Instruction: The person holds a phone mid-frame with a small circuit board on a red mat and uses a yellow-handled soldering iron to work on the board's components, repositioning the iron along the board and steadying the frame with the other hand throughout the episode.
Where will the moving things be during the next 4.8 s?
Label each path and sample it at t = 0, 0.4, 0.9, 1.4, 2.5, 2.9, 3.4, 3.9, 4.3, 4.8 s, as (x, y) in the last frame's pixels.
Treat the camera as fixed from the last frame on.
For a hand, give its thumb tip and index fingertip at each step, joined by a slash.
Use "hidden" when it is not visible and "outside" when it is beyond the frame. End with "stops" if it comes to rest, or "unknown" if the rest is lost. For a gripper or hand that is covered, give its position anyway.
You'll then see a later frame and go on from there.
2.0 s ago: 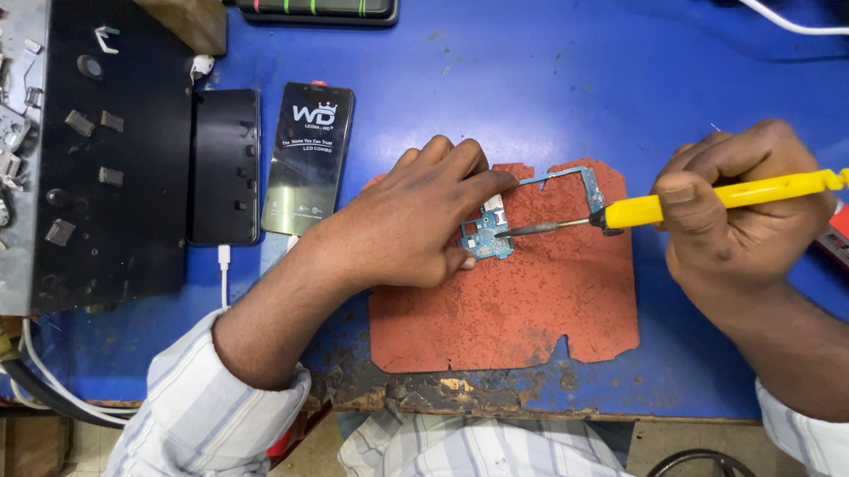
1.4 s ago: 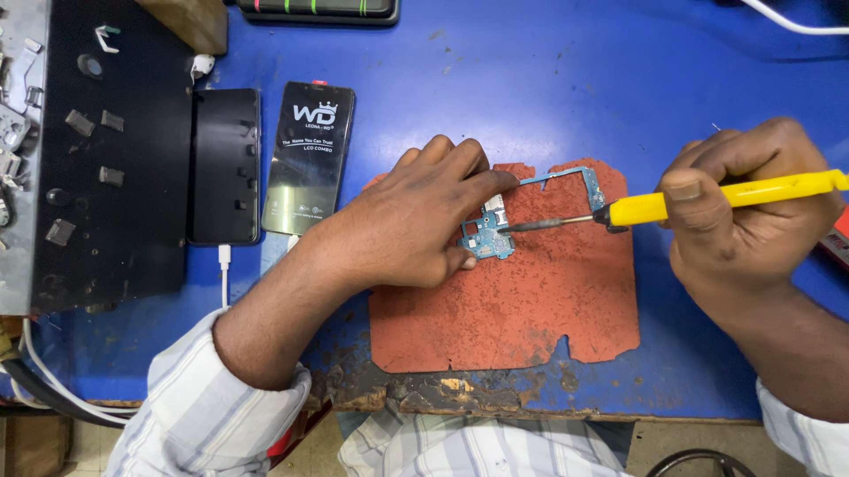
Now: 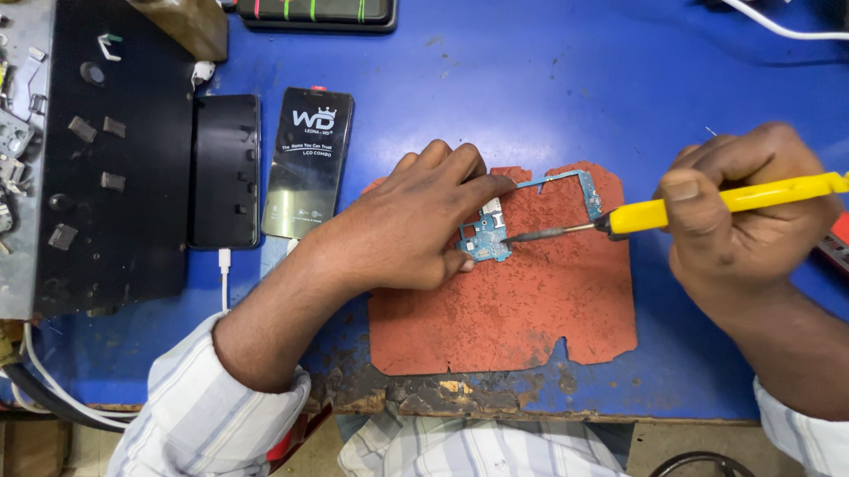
right hand: (681, 170)/(711, 188) (681, 169)/(711, 186) (688, 171)/(713, 188) (689, 171)/(716, 182) (683, 171)/(710, 189) (680, 177)/(704, 193) (679, 181)/(705, 194) (664, 184)/(701, 198) (670, 183)/(704, 197) (679, 181)/(706, 191)

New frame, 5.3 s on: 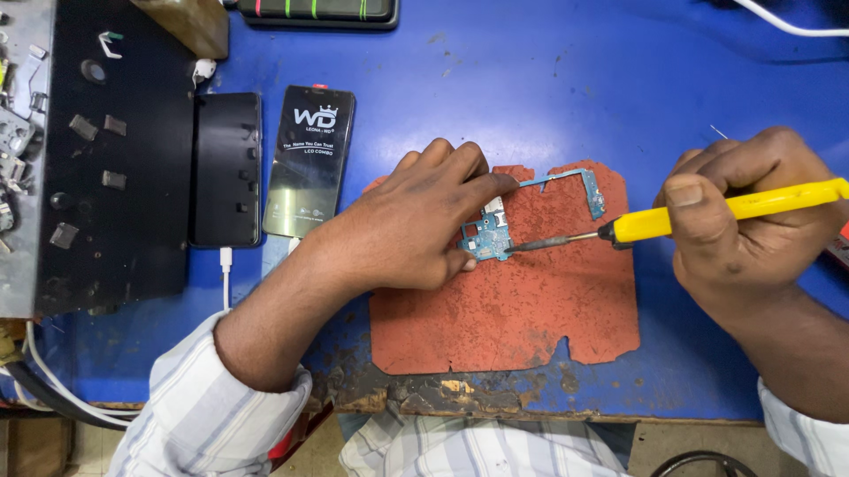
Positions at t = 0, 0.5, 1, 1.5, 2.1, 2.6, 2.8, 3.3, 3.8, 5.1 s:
right hand: (683, 178)/(711, 191) (677, 180)/(708, 193) (673, 180)/(708, 194) (669, 181)/(701, 195) (674, 178)/(706, 192) (670, 179)/(703, 193) (666, 181)/(701, 194) (665, 181)/(701, 193) (672, 173)/(705, 190) (676, 171)/(706, 189)

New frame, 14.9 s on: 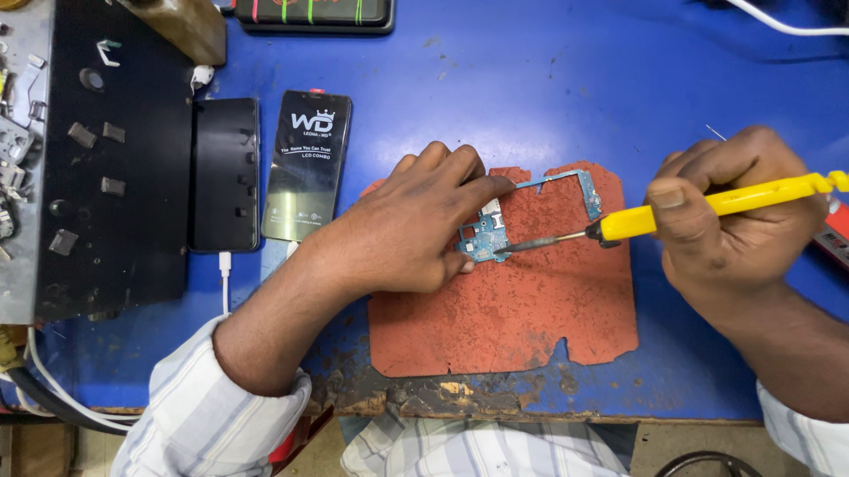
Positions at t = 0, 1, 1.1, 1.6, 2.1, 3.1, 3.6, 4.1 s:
right hand: (661, 182)/(697, 191) (662, 180)/(699, 187) (662, 181)/(697, 188) (657, 181)/(694, 191) (661, 175)/(698, 189) (673, 165)/(711, 190) (671, 166)/(709, 191) (665, 170)/(703, 188)

